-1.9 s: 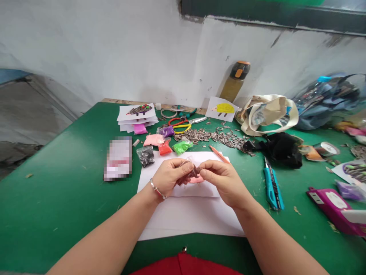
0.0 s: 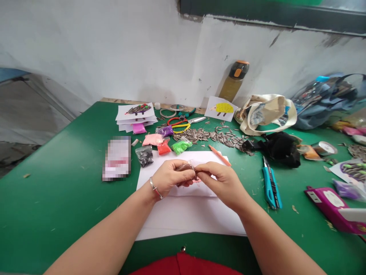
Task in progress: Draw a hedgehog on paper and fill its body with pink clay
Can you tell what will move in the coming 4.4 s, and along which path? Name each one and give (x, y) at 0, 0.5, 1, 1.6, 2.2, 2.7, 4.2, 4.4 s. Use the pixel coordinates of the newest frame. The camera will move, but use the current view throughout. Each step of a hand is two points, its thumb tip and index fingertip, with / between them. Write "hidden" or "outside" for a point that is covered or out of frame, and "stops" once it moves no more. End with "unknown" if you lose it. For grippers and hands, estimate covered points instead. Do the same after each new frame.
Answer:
small bag of brown clay: (188, 170) (186, 170) (186, 169) (174, 156) (159, 144) (153, 150) stops
small brown clay piece: hidden hidden hidden (196, 183) (194, 169) (196, 166) (190, 166) (192, 166)
left hand: (198, 173)/(196, 178) (198, 177)/(194, 180) (196, 176)/(192, 179) (185, 158)/(181, 163) (164, 144)/(162, 135) (186, 160)/(186, 153) (195, 165)/(190, 173) (195, 162)/(194, 174)
right hand: (201, 174)/(194, 176) (198, 174)/(192, 179) (198, 174)/(192, 177) (198, 182)/(197, 183) (197, 171)/(192, 171) (197, 171)/(195, 168) (193, 168)/(188, 167) (194, 167)/(191, 168)

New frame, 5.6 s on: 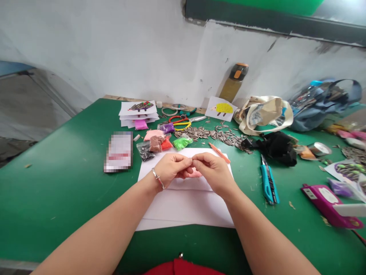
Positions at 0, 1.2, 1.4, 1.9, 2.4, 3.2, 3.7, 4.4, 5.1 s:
small brown clay piece: (192, 161) (192, 162) (192, 163) (191, 164) (192, 169) (195, 158) stops
left hand: (197, 160)/(193, 170) (197, 162)/(192, 171) (197, 162)/(192, 171) (197, 167)/(193, 170) (194, 172)/(193, 175) (196, 161)/(193, 166) (195, 161)/(193, 165) (194, 158)/(192, 160) (192, 157)/(191, 160)
right hand: (194, 163)/(191, 164) (195, 165)/(191, 164) (196, 165)/(192, 168) (196, 166)/(190, 168) (197, 171)/(194, 173) (199, 162)/(193, 159) (195, 164)/(190, 160) (198, 160)/(194, 157) (199, 159)/(194, 163)

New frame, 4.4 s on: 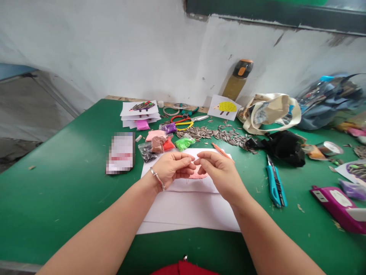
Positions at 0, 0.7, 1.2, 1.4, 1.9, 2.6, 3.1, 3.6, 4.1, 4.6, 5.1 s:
small brown clay piece: (192, 160) (190, 160) (184, 153) (186, 155) (187, 155) (191, 161) stops
left hand: (197, 159)/(195, 161) (195, 157)/(193, 161) (190, 152)/(183, 159) (192, 154)/(189, 158) (193, 155)/(186, 164) (196, 161)/(193, 166) (197, 160)/(190, 171) (197, 161)/(189, 171) (193, 161)/(195, 164) (194, 165)/(196, 165) (193, 161)/(192, 167)
right hand: (201, 160)/(197, 157) (202, 159)/(197, 163) (204, 156)/(206, 163) (205, 156)/(201, 156) (202, 158)/(202, 166) (201, 159)/(198, 161) (199, 160)/(197, 165) (201, 158)/(202, 170) (201, 159)/(196, 159) (198, 162)/(195, 162) (199, 162)/(198, 167)

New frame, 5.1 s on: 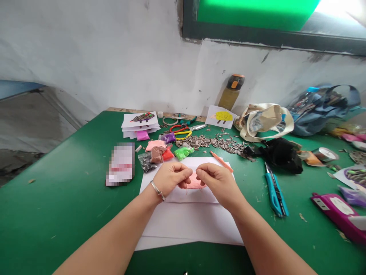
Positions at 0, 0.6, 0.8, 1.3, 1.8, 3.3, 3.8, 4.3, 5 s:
left hand: (193, 171)/(191, 177) (195, 168)/(193, 170) (197, 170)/(190, 178) (196, 168)/(191, 181) (197, 168)/(193, 179) (203, 175)/(201, 180) (205, 177)/(201, 184) (203, 176)/(200, 182) (205, 178)/(199, 188)
right hand: (198, 172)/(198, 177) (201, 169)/(196, 170) (198, 171)/(199, 178) (198, 170)/(194, 171) (201, 171)/(202, 182) (202, 181)/(195, 163) (203, 180)/(197, 180) stops

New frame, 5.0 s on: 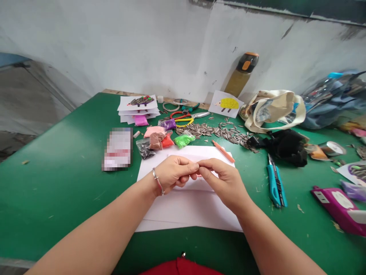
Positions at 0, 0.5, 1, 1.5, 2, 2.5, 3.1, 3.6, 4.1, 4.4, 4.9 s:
small brown clay piece: (199, 166) (199, 166) (199, 166) (200, 166) (200, 165) (199, 165) (201, 166) (199, 167) (201, 172) (201, 176) (200, 176)
left hand: (205, 166)/(198, 176) (206, 167)/(198, 176) (205, 165)/(198, 174) (205, 167)/(199, 175) (204, 164)/(198, 174) (205, 164)/(197, 173) (205, 164)/(198, 173) (205, 168)/(199, 173) (194, 164)/(189, 173) (195, 174)/(196, 182) (199, 179)/(208, 178)
right hand: (202, 168)/(195, 166) (202, 170)/(198, 174) (203, 168)/(197, 171) (203, 167)/(198, 172) (203, 167)/(198, 171) (202, 168)/(196, 170) (203, 168)/(196, 168) (202, 170)/(197, 169) (206, 172)/(202, 177) (206, 175)/(204, 181) (205, 176)/(205, 183)

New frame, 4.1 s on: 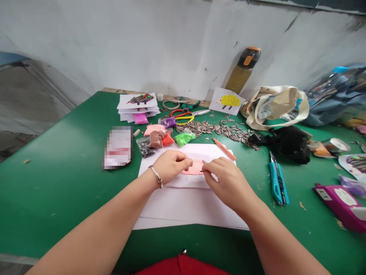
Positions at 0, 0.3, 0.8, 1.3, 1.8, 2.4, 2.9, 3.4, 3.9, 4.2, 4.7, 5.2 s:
left hand: (195, 162)/(190, 171) (196, 172)/(197, 180) (200, 177)/(209, 176) stops
right hand: (207, 170)/(204, 174) (207, 173)/(205, 178) (206, 174)/(206, 181) (205, 176)/(205, 181) (212, 178)/(206, 185) (212, 180)/(206, 186) (212, 179)/(206, 186) (215, 177)/(200, 179) (213, 180)/(203, 184) (214, 179)/(201, 180) stops

